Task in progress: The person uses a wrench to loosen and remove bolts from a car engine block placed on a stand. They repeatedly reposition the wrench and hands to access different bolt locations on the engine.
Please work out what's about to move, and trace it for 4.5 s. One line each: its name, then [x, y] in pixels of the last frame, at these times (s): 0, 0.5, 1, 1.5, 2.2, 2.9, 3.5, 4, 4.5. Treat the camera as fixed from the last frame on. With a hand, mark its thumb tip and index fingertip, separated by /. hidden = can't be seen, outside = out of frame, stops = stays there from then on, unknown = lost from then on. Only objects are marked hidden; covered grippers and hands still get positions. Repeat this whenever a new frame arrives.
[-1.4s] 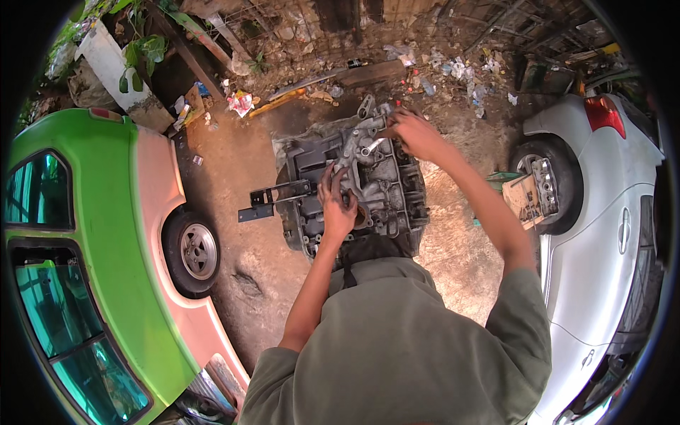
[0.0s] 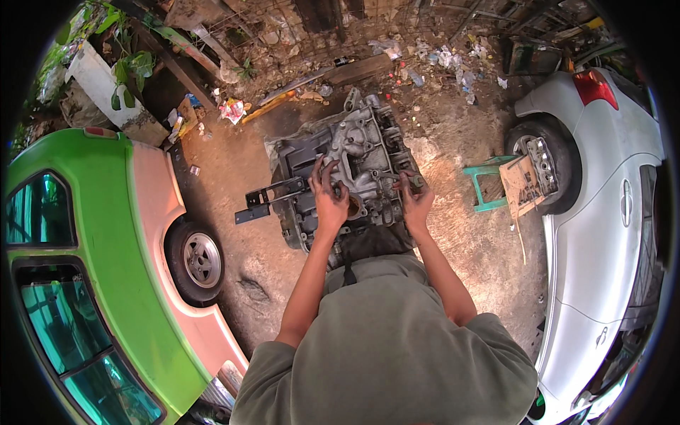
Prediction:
silver combination wrench: [404, 178] [399, 173] [366, 148] [405, 164] [402, 175] [368, 157] [406, 175] [398, 183] [392, 167]
right hand: [403, 176]/[401, 174] [406, 169]/[401, 170] [361, 130]/[363, 136] [402, 162]/[410, 158] [401, 175]/[404, 170] [363, 141]/[370, 140] [408, 171]/[407, 169] [403, 181]/[400, 177] [392, 157]/[391, 158]

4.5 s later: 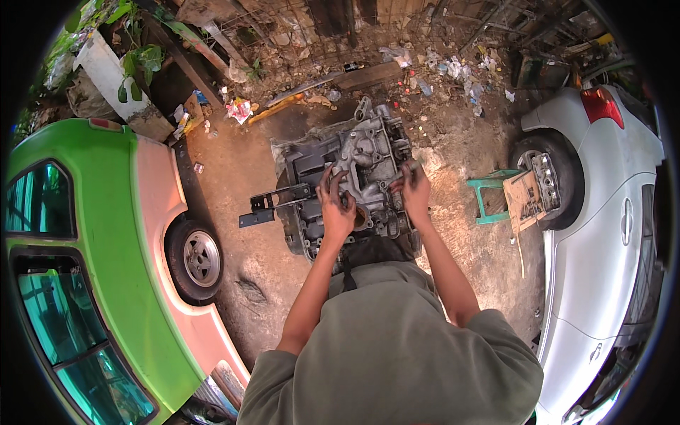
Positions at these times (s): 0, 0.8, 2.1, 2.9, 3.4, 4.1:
silver combination wrench: [399, 178] [414, 175] [380, 157] [410, 188] [405, 193] [393, 142]
right hand: [400, 169]/[398, 170] [415, 173]/[414, 172] [379, 162]/[382, 154] [414, 184]/[411, 179] [406, 190]/[401, 187] [388, 141]/[391, 144]

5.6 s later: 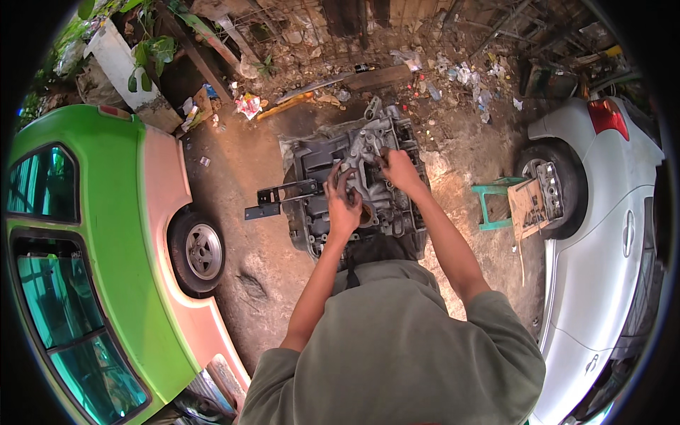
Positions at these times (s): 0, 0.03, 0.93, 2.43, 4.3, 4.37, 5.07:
silver combination wrench: [381, 158] [383, 158] [415, 188] [420, 154] [421, 149] [422, 153] [410, 189]
right hand: [381, 159]/[384, 156] [380, 158]/[383, 156] [418, 186]/[411, 179] [421, 147]/[421, 149] [415, 141]/[415, 143] [421, 148]/[420, 149] [414, 188]/[408, 184]

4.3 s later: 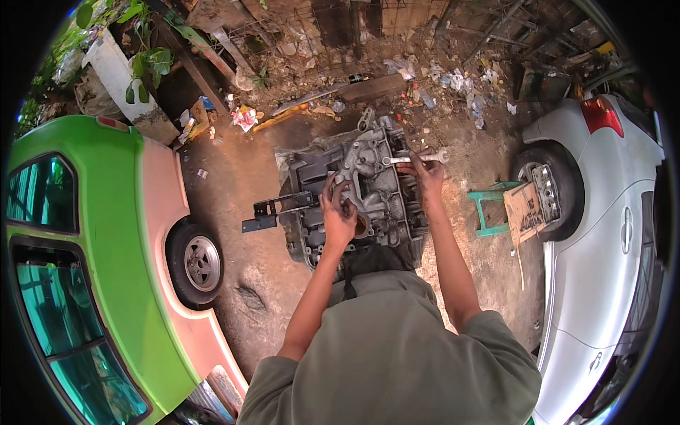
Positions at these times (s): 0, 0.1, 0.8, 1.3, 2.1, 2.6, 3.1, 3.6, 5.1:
silver combination wrench: [414, 158] [415, 163] [405, 199] [397, 179] [418, 188] [402, 208] [406, 200] [405, 204] [409, 187]
right hand: [408, 151]/[409, 153] [415, 158]/[414, 159] [408, 197]/[402, 193] [395, 172]/[396, 173] [416, 180]/[420, 185] [400, 203]/[403, 208] [404, 197]/[408, 194] [403, 200]/[407, 198] [412, 184]/[418, 181]

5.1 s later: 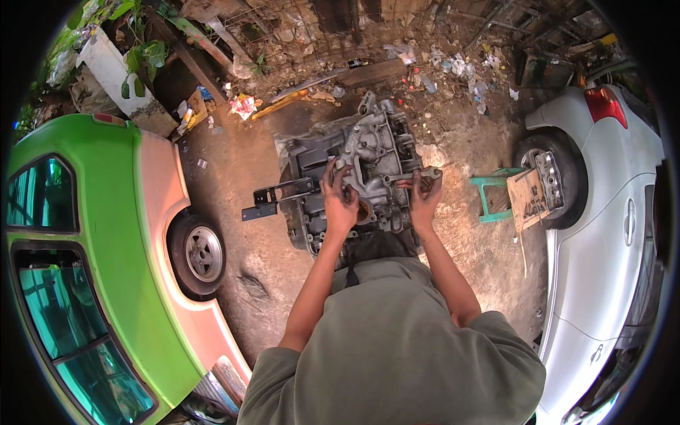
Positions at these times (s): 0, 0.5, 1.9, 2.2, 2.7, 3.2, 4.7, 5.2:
silver combination wrench: [412, 175] [412, 182] [408, 193] [407, 191] [386, 155] [420, 152] [377, 152] [418, 177]
right hand: [415, 172]/[421, 169] [414, 178]/[416, 176] [405, 188]/[405, 191] [404, 187]/[403, 188] [383, 156]/[389, 155] [413, 148]/[413, 151] [378, 155]/[383, 150] [413, 168]/[415, 171]

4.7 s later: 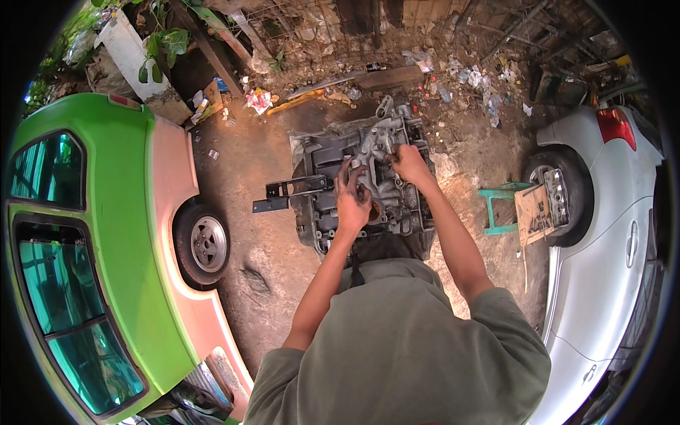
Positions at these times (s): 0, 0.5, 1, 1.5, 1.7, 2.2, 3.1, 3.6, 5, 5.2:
silver combination wrench: [391, 155] [430, 183] [415, 197] [419, 176] [397, 159] [428, 160] [419, 199] [420, 193] [407, 146] [400, 156]
right hand: [392, 158]/[397, 154] [426, 174]/[427, 177] [412, 193]/[413, 192] [415, 170]/[415, 173] [396, 158]/[401, 158] [428, 155]/[426, 157] [417, 200]/[412, 193] [422, 194]/[417, 190] [400, 162]/[406, 161] [397, 157]/[404, 158]

